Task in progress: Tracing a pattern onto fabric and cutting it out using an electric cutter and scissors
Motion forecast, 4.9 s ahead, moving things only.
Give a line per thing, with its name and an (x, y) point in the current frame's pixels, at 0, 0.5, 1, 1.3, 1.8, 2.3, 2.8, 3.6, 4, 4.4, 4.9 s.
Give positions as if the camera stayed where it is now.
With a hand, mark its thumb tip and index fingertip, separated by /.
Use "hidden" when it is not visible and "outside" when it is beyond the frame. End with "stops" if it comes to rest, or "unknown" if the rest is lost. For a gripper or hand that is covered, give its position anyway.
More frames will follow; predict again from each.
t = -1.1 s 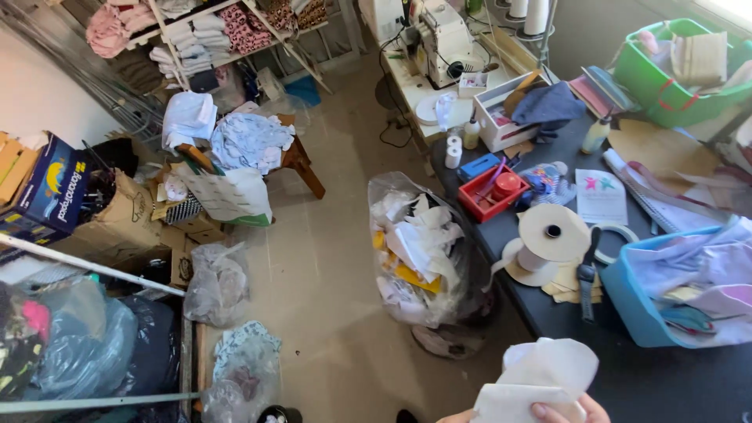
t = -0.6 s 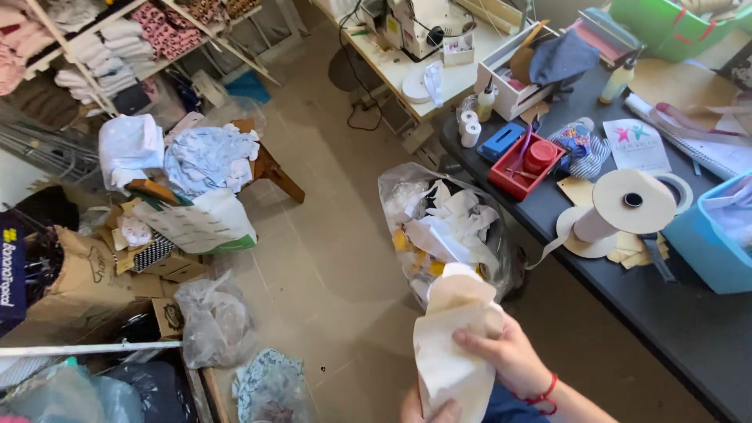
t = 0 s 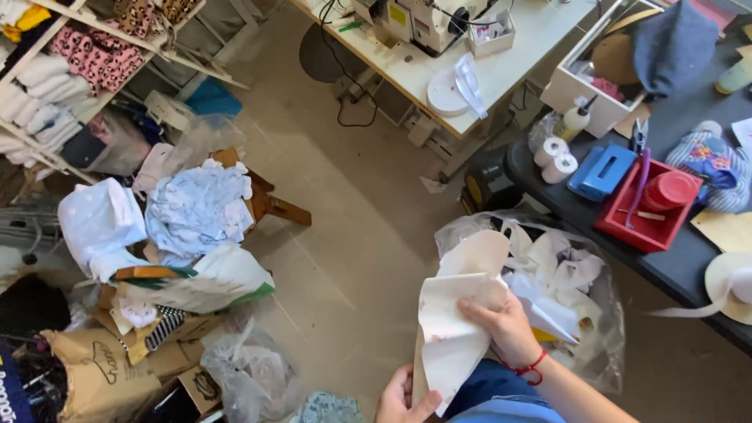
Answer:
white fabric scraps: (458, 320) (525, 273) (529, 242) (529, 242) (529, 242) (529, 242) (529, 242) hidden hidden hidden hidden
left hand: (437, 392)/(424, 366) (371, 243)/(376, 230) (310, 140)/(320, 130) (333, 106)/(346, 101) (390, 41)/(400, 40) outside outside outside outside stops
right hand: (462, 304)/(466, 290) (541, 280)/(579, 285) (437, 138)/(446, 124) (465, 63)/(481, 43) outside outside outside outside outside outside outside

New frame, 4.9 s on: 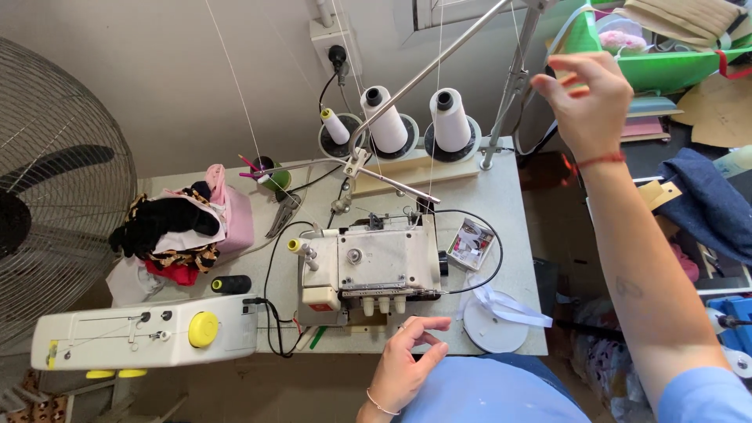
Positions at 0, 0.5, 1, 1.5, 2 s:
loose white thread strand: (531, 74) (540, 45) (549, 53) (538, 87) (485, 59)
left hand: (445, 347)/(449, 325) (433, 348)/(436, 328) (440, 347)/(444, 327) (442, 345)/(448, 325) (418, 359)/(420, 334)
right hand: (532, 74)/(549, 61) (549, 49)/(546, 51) (553, 66)/(561, 66) (539, 105)/(540, 103) (440, 117)/(440, 95)

